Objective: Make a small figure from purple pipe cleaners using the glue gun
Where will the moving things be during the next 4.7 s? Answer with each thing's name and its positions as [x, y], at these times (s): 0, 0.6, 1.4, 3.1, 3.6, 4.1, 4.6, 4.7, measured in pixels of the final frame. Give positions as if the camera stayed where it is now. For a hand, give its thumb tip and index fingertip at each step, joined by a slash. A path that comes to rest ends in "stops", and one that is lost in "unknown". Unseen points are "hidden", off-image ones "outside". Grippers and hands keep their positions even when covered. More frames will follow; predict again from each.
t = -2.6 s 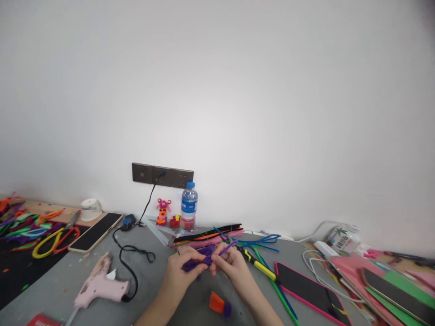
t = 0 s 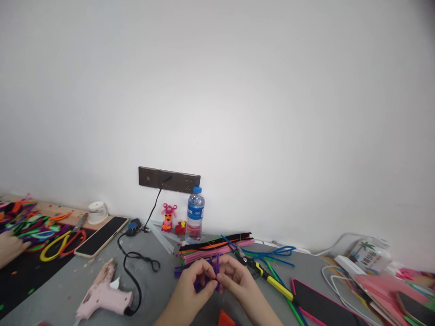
twisted purple pipe cleaner figure: [217, 272] [214, 273] [213, 272] [213, 267] [213, 270] [204, 257] [206, 260] [207, 261]
left hand: [214, 283]/[213, 283] [215, 279]/[211, 273] [212, 275]/[210, 277] [211, 270]/[207, 270] [213, 273]/[209, 273] [202, 257]/[198, 259] [205, 262]/[203, 262] [205, 263]/[205, 262]
right hand: [217, 275]/[216, 271] [219, 271]/[223, 273] [217, 271]/[215, 276] [220, 266]/[218, 264] unknown

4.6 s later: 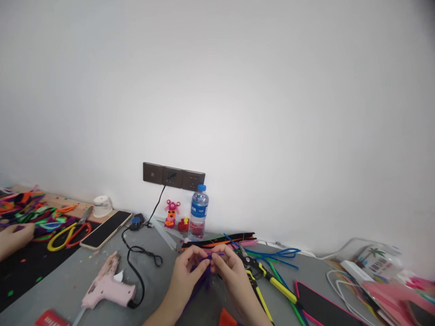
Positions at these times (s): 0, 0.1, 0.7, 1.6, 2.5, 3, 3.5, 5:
left hand: [208, 259]/[206, 259] [208, 260]/[208, 260] [211, 264]/[209, 260] [202, 251]/[199, 250] [211, 259]/[212, 260] [211, 259]/[209, 262] [212, 263]/[204, 261] [202, 249]/[198, 260]
right hand: [213, 255]/[212, 255] [215, 255]/[214, 255] [214, 257]/[214, 260] [206, 264]/[199, 258] [212, 256]/[208, 255] [209, 259]/[210, 259] [214, 255]/[209, 242] [214, 267]/[211, 251]

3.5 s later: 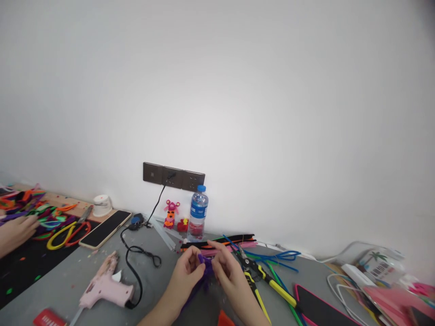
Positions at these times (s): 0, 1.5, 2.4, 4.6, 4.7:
twisted purple pipe cleaner figure: [205, 261] [202, 262] [212, 255] [227, 251] [228, 248]
left hand: [210, 264]/[203, 262] [200, 250]/[196, 261] [201, 257]/[203, 256] unknown
right hand: [213, 256]/[208, 243] [213, 268]/[210, 252] [223, 249]/[223, 255] [230, 246]/[229, 250] [230, 246]/[229, 249]

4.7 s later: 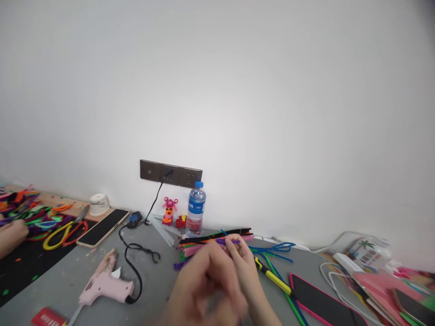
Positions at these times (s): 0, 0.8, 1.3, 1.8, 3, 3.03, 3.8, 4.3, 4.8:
twisted purple pipe cleaner figure: [226, 242] [215, 248] [213, 247] [217, 250] [216, 250] [216, 250] [206, 249] [214, 250] [215, 253]
left hand: [218, 263]/[213, 270] [214, 248]/[211, 249] [211, 244]/[208, 244] [219, 258]/[215, 251] [218, 253]/[211, 246] [217, 252]/[210, 246] [205, 240]/[200, 237] [212, 252]/[210, 246] [211, 255]/[211, 253]
right hand: [228, 239]/[227, 242] [217, 244]/[218, 251] [217, 244]/[220, 253] [220, 243]/[221, 252] [222, 245]/[221, 250] [222, 245]/[221, 250] [211, 257]/[209, 266] [219, 247]/[223, 254] [219, 250]/[224, 257]

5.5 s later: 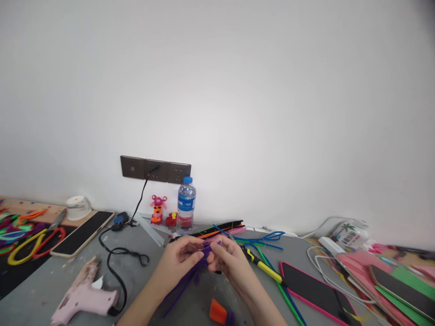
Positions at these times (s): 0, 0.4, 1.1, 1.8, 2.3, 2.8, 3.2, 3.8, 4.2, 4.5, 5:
twisted purple pipe cleaner figure: [207, 250] [204, 259] [203, 257] [200, 253] [204, 259] [206, 268] [205, 265] [204, 257] [201, 247] [200, 242] [203, 233]
left hand: [203, 252]/[205, 247] [212, 267]/[208, 279] [208, 256]/[204, 267] [202, 247]/[201, 258] [208, 256]/[205, 266] [210, 270]/[207, 280] [212, 270]/[209, 279] [202, 259]/[208, 265] [195, 246]/[200, 245] [192, 241]/[195, 240] [188, 234]/[189, 234]
right hand: [211, 242]/[214, 250] [203, 253]/[210, 261] [206, 249]/[209, 256] [205, 256]/[197, 261] [205, 257]/[207, 256] [208, 270]/[208, 267] [208, 265]/[209, 266] [203, 255]/[205, 257] [204, 256]/[202, 253] [213, 265]/[202, 261] [226, 238]/[224, 239]

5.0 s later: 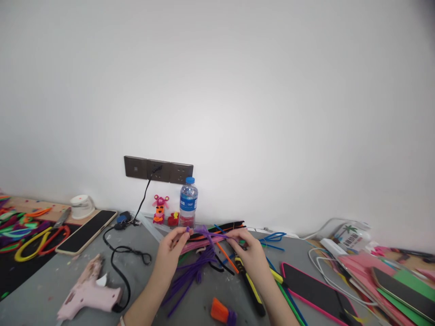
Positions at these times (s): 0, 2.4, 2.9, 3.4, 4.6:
twisted purple pipe cleaner figure: [205, 233] [197, 236] stops
straight purple pipe cleaner: hidden [235, 266] [235, 268] [238, 272] [226, 235]

